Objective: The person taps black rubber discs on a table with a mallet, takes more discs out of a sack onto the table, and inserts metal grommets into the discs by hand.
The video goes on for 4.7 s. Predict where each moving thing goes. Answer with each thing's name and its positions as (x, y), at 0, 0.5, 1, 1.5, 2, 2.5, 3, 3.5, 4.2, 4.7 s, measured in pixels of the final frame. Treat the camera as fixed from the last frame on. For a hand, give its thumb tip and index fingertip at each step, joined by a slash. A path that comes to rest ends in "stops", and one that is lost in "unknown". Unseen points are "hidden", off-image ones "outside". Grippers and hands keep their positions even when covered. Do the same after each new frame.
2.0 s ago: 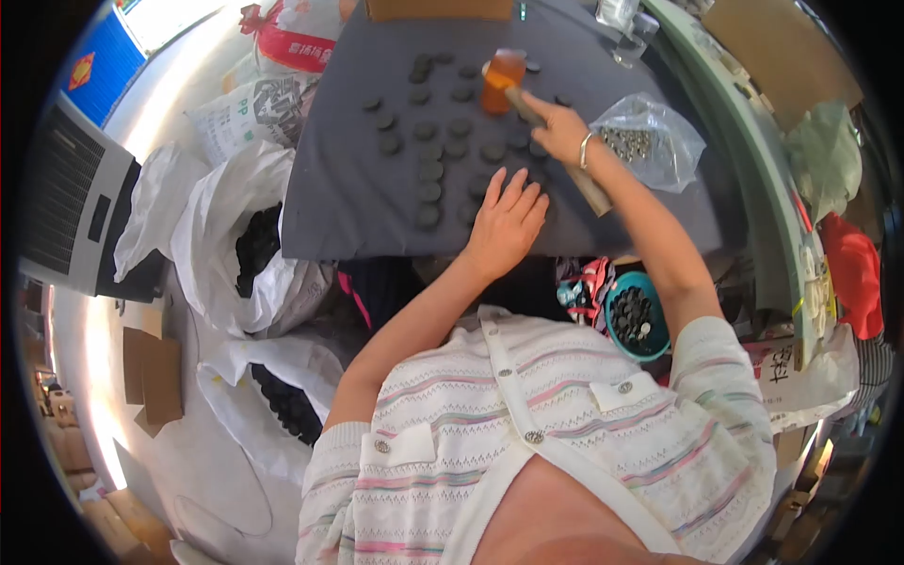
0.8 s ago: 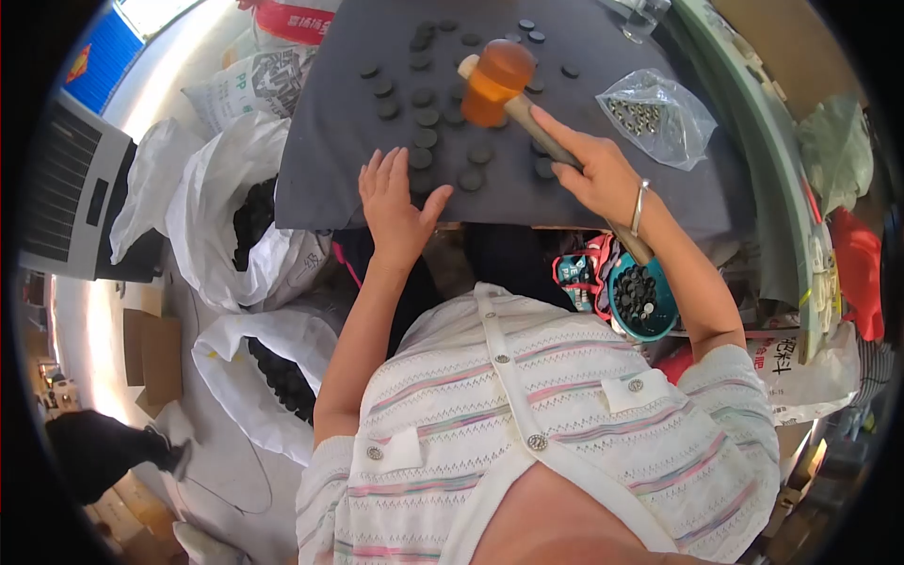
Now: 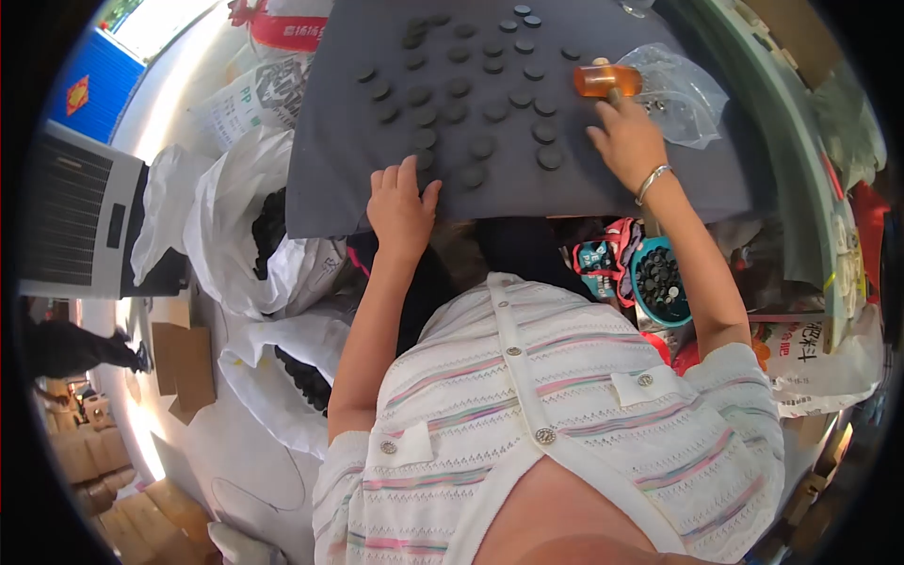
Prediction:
handful of black rubber discs: hidden hidden (432, 138) (358, 179) (298, 390) hidden hidden hidden hidden hidden
handful of black rubber discs: hidden hidden (498, 124) (430, 167) (270, 369) hidden hidden hidden hidden hidden
handful of black rubber discs: hidden hidden hidden hidden hidden hidden (392, 95) (406, 72) (444, 72) (353, 132)
handful of black rubber discs: hidden hidden hidden hidden hidden hidden (479, 87) (492, 69) (542, 69) (512, 95)
left hand: (435, 185)/(412, 159) (437, 163)/(418, 146) (466, 159)/(446, 140) (367, 178)/(363, 172) (284, 387)/(277, 382) (332, 165)/(318, 143) (415, 106)/(405, 95) (425, 81)/(413, 72) (458, 81)/(449, 68) (370, 132)/(362, 124)
right hand: (597, 127)/(604, 106) (541, 136)/(547, 122) (487, 142)/(482, 123) (416, 182)/(411, 179) (282, 384)/(262, 362) (428, 113)/(433, 100) (467, 104)/(472, 91) (483, 83)/(486, 74) (535, 83)/(531, 73) (504, 115)/(497, 100)

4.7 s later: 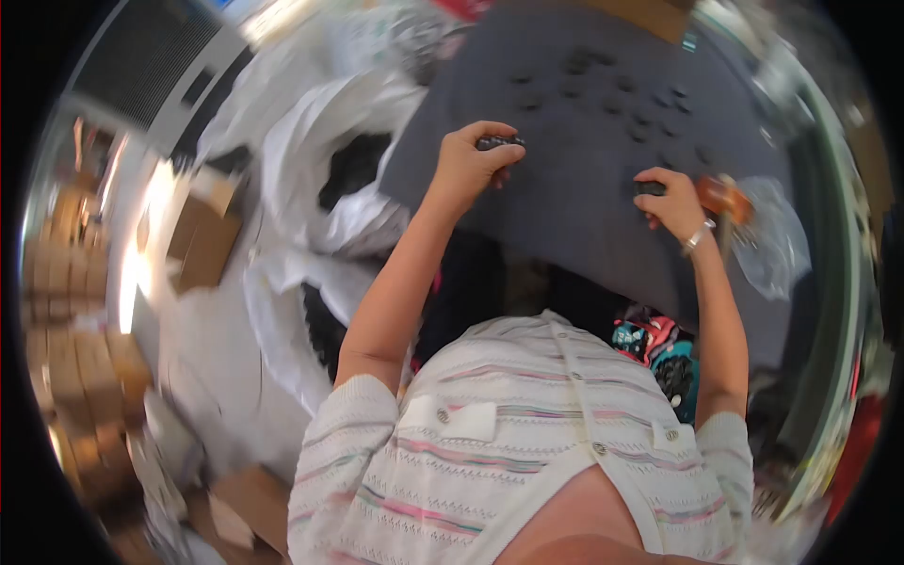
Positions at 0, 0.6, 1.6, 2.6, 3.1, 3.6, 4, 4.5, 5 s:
handful of black rubber discs: hidden hidden (521, 64) (567, 57) (566, 59) (565, 61) (564, 62) (307, 340) hidden
handful of black rubber discs: hidden hidden (617, 89) (589, 124) (615, 119) (637, 115) (652, 113) (305, 303) hidden
left hand: (516, 155)/(510, 140) (291, 317)/(274, 305) (537, 75)/(528, 65) (568, 40)/(572, 44) (588, 57)/(587, 57) (594, 61)/(596, 59) (570, 42)/(573, 49) (288, 324)/(290, 315) (384, 200)/(374, 173)
right hand: (637, 202)/(635, 183) (348, 291)/(324, 254) (615, 97)/(611, 91) (589, 124)/(595, 120) (633, 114)/(641, 105) (636, 118)/(643, 110) (644, 111)/(647, 107) (280, 282)/(282, 284) (585, 120)/(593, 108)

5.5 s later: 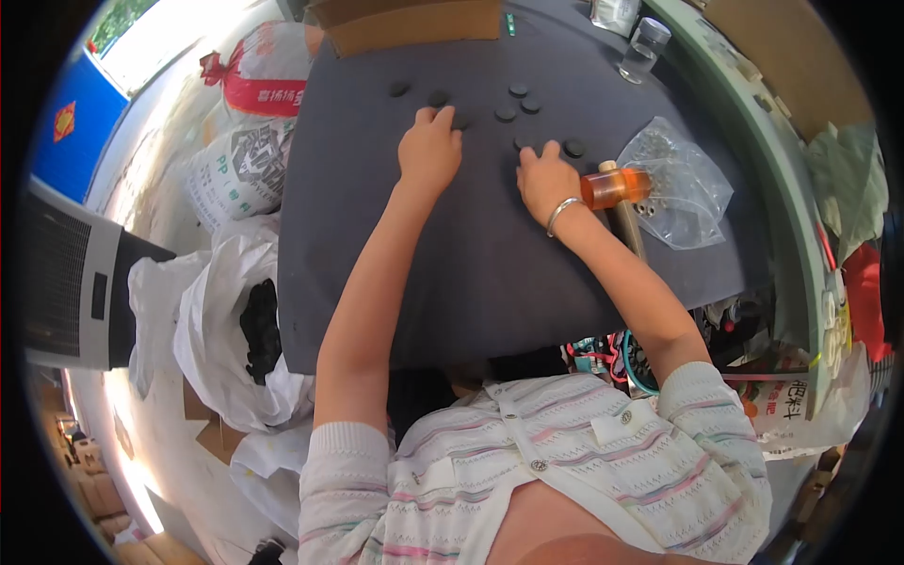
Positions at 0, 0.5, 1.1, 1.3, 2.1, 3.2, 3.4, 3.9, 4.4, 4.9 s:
handful of black rubber discs: hidden hidden (523, 127) (493, 138) (314, 226) hidden hidden hidden hidden hidden
handful of black rubber discs: hidden hidden (530, 101) (528, 101) (434, 119) hidden hidden hidden hidden hidden
black rubber disc: (398, 88) (398, 88) (398, 88) (398, 88) (398, 88) (398, 88) (398, 88) (393, 90) (312, 280) (325, 420)
black rubber disc: hidden hidden hidden hidden hidden hidden (533, 93) (534, 93) (406, 152) (314, 432)
left hand: (454, 135)/(448, 116) (516, 110)/(511, 99) (528, 129)/(522, 123) (459, 90)/(447, 83) (319, 215)/(318, 203) (294, 267)/(281, 240) (363, 137)/(355, 111) (401, 95)/(399, 87) (324, 303)/(299, 250) (288, 416)/(298, 395)
right hand: (520, 171)/(529, 165) (562, 147)/(565, 134) (535, 112)/(528, 99) (534, 112)/(526, 98) (432, 123)/(422, 114) (529, 104)/(537, 86) (533, 100)/(535, 87) (536, 99)/(536, 89) (412, 166)/(400, 146) (317, 452)/(280, 439)

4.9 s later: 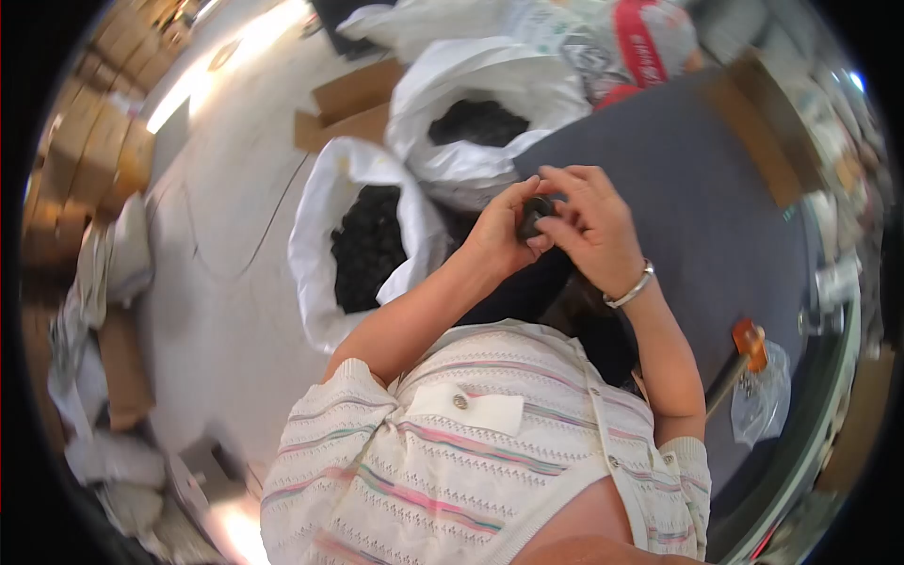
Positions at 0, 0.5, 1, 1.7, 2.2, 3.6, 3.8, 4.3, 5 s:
white sack of discs with yellow mark: (364, 243) (364, 243) (367, 247) (377, 212) (386, 202) stops
large bunch of black rubber discs: hidden hidden hidden hidden hidden hidden (491, 166) (491, 136) (683, 138)
black rubber disc: (534, 216) (339, 231) hidden hidden hidden hidden hidden hidden hidden
black rubber disc: (542, 209) (340, 226) hidden hidden hidden hidden hidden hidden hidden
left hand: (525, 178)/(543, 182) (331, 209)/(341, 208) (471, 284)/(451, 262) (453, 153)/(452, 157) (455, 120)/(453, 119) (475, 118)/(468, 118) (473, 106)/(474, 111) (474, 86)/(489, 91) (683, 92)/(696, 108)
right hand: (551, 219)/(552, 177) (545, 189)/(555, 162) (544, 199)/(556, 154) (545, 203)/(556, 153) (516, 104)/(517, 103) (491, 113)/(492, 116) (490, 107)/(488, 111) (484, 82)/(481, 90) (693, 92)/(684, 105)

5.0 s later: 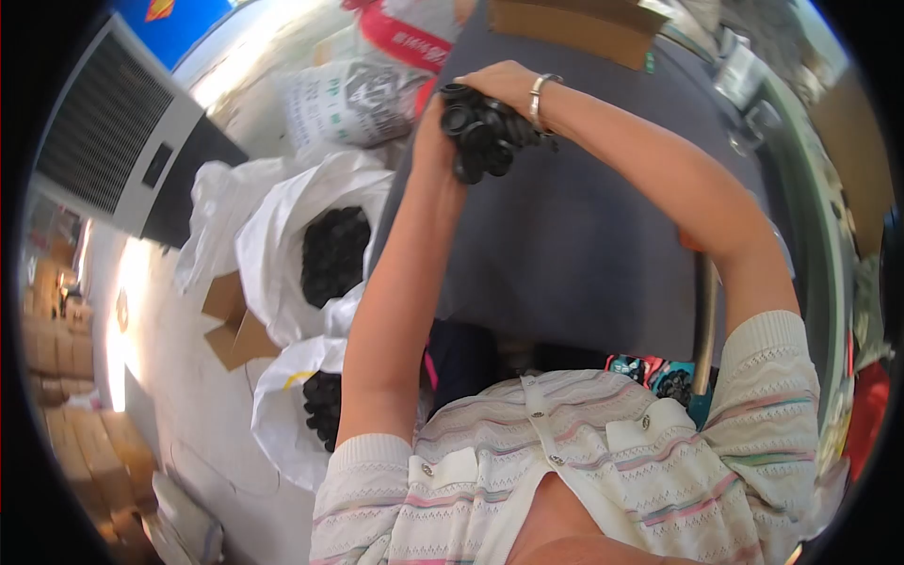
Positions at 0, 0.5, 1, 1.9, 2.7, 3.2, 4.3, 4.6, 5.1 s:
large white woven sack of discs: (318, 251) (318, 251) (318, 251) (318, 251) (317, 266) (328, 285) (311, 260) stops
large bunch of black rubber discs: (483, 130) (609, 145) (594, 157) stops
left hand: (443, 90)/(469, 90) (603, 102)/(594, 97) (566, 128)/(563, 114) (473, 124)/(439, 110) (340, 249)/(331, 255) (330, 272)/(327, 274) (397, 195)/(398, 195) (398, 209)/(400, 208) (393, 207)/(393, 209)
right hand: (452, 80)/(456, 98) (611, 98)/(605, 101) (640, 126)/(633, 120) (659, 99)/(661, 92) (573, 160)/(566, 137) (518, 244)/(512, 210) (506, 329)/(495, 267) (510, 309)/(506, 269) (497, 301)/(489, 254)

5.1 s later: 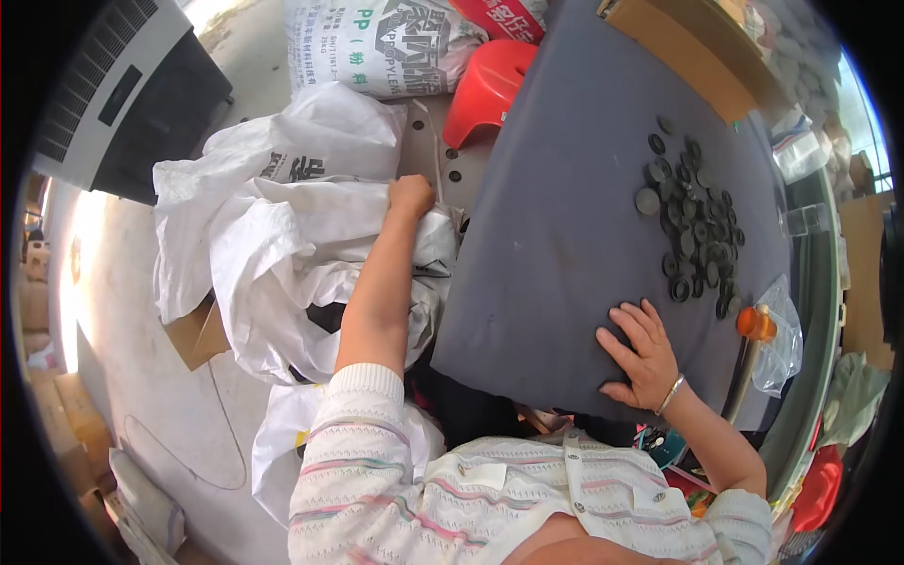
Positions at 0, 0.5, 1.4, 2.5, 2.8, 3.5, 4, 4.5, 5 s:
orange-headed mallet with wooden handle: (750, 349) (750, 349) (503, 27) (408, 116) (409, 136) (414, 144) (409, 128) (428, 133) (450, 152)
left hand: (423, 190)/(420, 191) (423, 183)/(421, 182) (459, 172)/(475, 154) (413, 125)/(409, 131) (407, 147)/(403, 153) (409, 160)/(406, 159) (397, 144)/(398, 145) (399, 148)/(402, 135) (434, 162)/(436, 160)
right hand: (598, 391)/(600, 334) (714, 379)/(736, 359) (489, 102)/(494, 86) (488, 217)/(476, 176) (488, 206)/(476, 172) stops

